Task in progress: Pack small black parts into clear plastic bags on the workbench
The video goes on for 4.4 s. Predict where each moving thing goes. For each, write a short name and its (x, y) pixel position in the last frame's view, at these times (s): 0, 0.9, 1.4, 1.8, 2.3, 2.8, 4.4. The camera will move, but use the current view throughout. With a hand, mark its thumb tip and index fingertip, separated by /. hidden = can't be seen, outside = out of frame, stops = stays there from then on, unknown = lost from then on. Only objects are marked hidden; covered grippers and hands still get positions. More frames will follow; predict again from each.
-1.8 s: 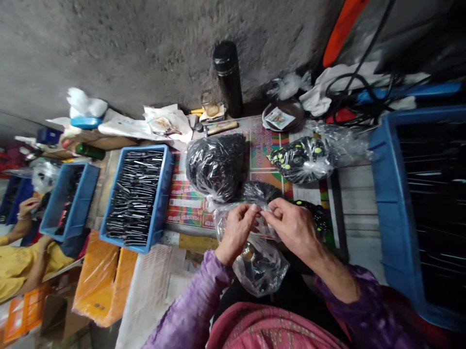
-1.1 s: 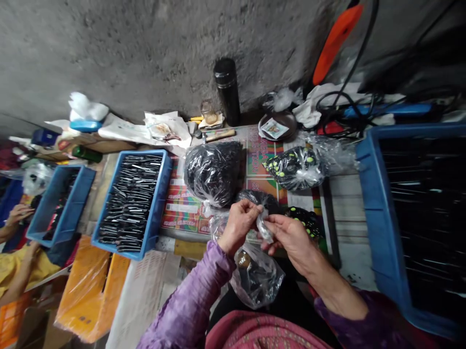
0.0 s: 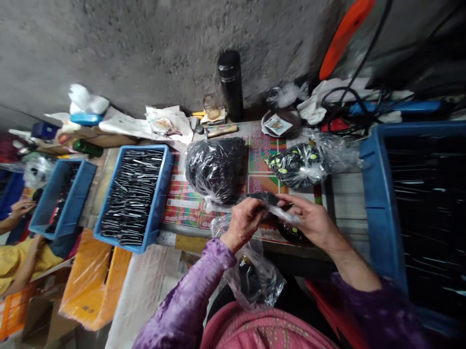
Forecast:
small clear bag of black parts: (264, 204) (258, 201) (257, 201) (255, 198) (254, 200) (252, 203) (252, 208)
left hand: (266, 208)/(268, 210) (245, 207)/(253, 202) (243, 208)/(246, 205) (270, 224)/(260, 219) (257, 220)/(251, 224) (246, 226)/(240, 228) (230, 205)/(231, 209)
right hand: (277, 212)/(274, 199) (266, 220)/(261, 207) (275, 214)/(270, 215) (272, 211)/(267, 211) (263, 218)/(263, 223) (265, 219)/(267, 205) unknown

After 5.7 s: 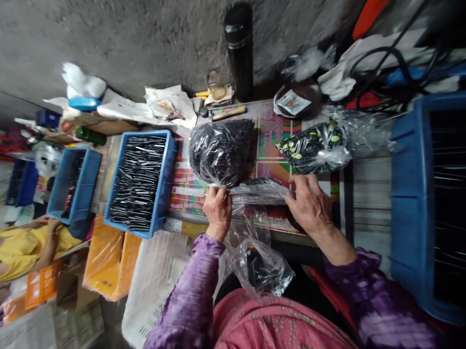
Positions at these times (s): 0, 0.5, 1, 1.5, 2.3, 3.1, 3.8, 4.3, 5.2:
small clear bag of black parts: (259, 193) (258, 196) (260, 198) (278, 173) (268, 156) stops
loose open clear bag with few black parts: (261, 262) (261, 262) (261, 262) (261, 262) (261, 262) (261, 262) (258, 261) (260, 252) (263, 255)
empty crumpled clear plastic bag: (368, 133) (368, 133) (368, 133) (368, 133) (368, 133) (368, 133) (365, 132) (363, 140) (334, 142)
left hand: (228, 195)/(231, 195) (241, 194)/(236, 197) (243, 192)/(238, 193) (260, 162)/(258, 166) (254, 157)/(248, 141) (246, 165)/(253, 155) (235, 243)/(216, 224) (241, 225)/(230, 209) (216, 193)/(215, 190)
right hand: (289, 192)/(286, 183) (275, 193)/(273, 195) (277, 190)/(280, 186) (296, 163)/(298, 164) (277, 161)/(281, 156) (288, 169)/(281, 161) (356, 147)/(360, 141) (346, 161)/(351, 163) (231, 190)/(227, 190)

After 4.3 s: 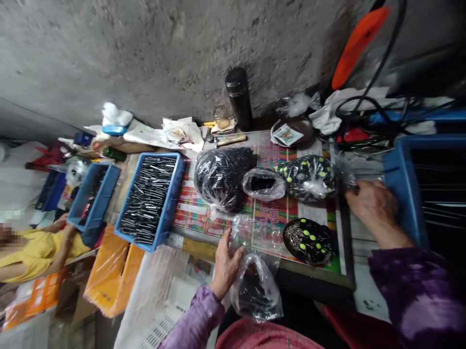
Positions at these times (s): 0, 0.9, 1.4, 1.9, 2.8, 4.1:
empty crumpled clear plastic bag: (358, 171) (320, 178) stops
left hand: (238, 246)/(230, 229) (217, 211)/(216, 209) (212, 208)/(211, 209) (214, 211)/(220, 202) (214, 202)/(213, 208) (210, 206)/(209, 207)
right hand: (343, 189)/(348, 191) (229, 211)/(226, 210) (222, 209)/(216, 205) (222, 209)/(220, 206) (219, 205)/(219, 204) (225, 210)/(223, 210)

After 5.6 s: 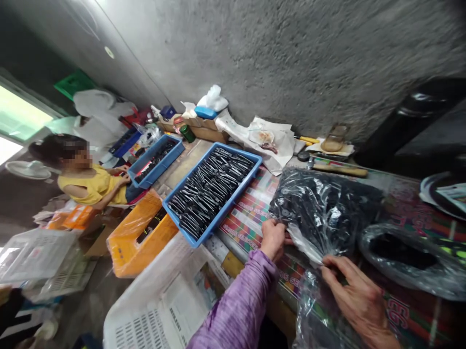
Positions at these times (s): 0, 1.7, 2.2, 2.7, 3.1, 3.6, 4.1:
left hand: (289, 230)/(287, 226) (281, 230)/(275, 223) (294, 224)/(285, 214) unknown
right hand: (325, 263)/(321, 263) (326, 283)/(317, 278) (320, 250)/(322, 255) (334, 267)/(325, 261) (363, 301)/(352, 285) (340, 281)/(338, 282) (337, 272)/(334, 274)

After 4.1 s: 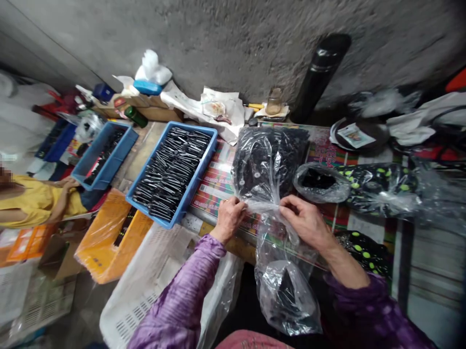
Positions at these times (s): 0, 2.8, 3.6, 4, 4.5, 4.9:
left hand: (246, 211)/(247, 208) (230, 184)/(230, 184) (240, 182)/(238, 188) (234, 174)/(231, 181) (245, 193)/(247, 190) (274, 191)/(278, 189)
right hand: (279, 208)/(278, 211) (298, 205)/(303, 197) (282, 194)/(285, 193) (290, 188)/(294, 186) (282, 196)/(285, 191) (408, 203)/(404, 197)

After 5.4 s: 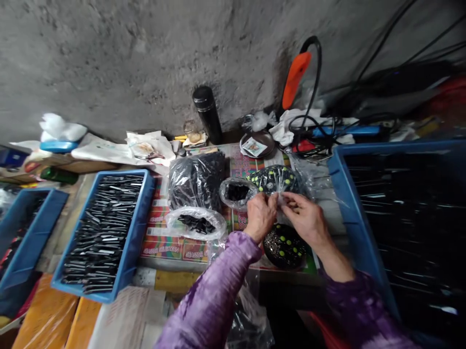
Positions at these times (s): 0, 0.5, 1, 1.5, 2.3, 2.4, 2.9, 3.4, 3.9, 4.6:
clear bag of black and green-dotted pieces: (275, 183) (276, 184) (275, 185) (278, 185) (278, 184) (279, 185) (279, 184) (280, 184) (281, 183) (286, 188)
left hand: (275, 194)/(275, 205) (276, 201)/(273, 203) (275, 202)/(272, 200) (277, 204)/(271, 197) (280, 199)/(275, 200) (280, 200)/(276, 202) (280, 200)/(273, 192) (278, 200)/(284, 195) (284, 204)/(286, 197) (296, 226)/(289, 233)
right hand: (279, 202)/(279, 196) (286, 203)/(276, 196) (279, 203)/(273, 199) (282, 201)/(274, 200) (287, 198)/(279, 198) (288, 199)/(281, 199) (289, 200)/(279, 197) (287, 199)/(280, 198) (294, 190)/(289, 189) (294, 220)/(281, 226)

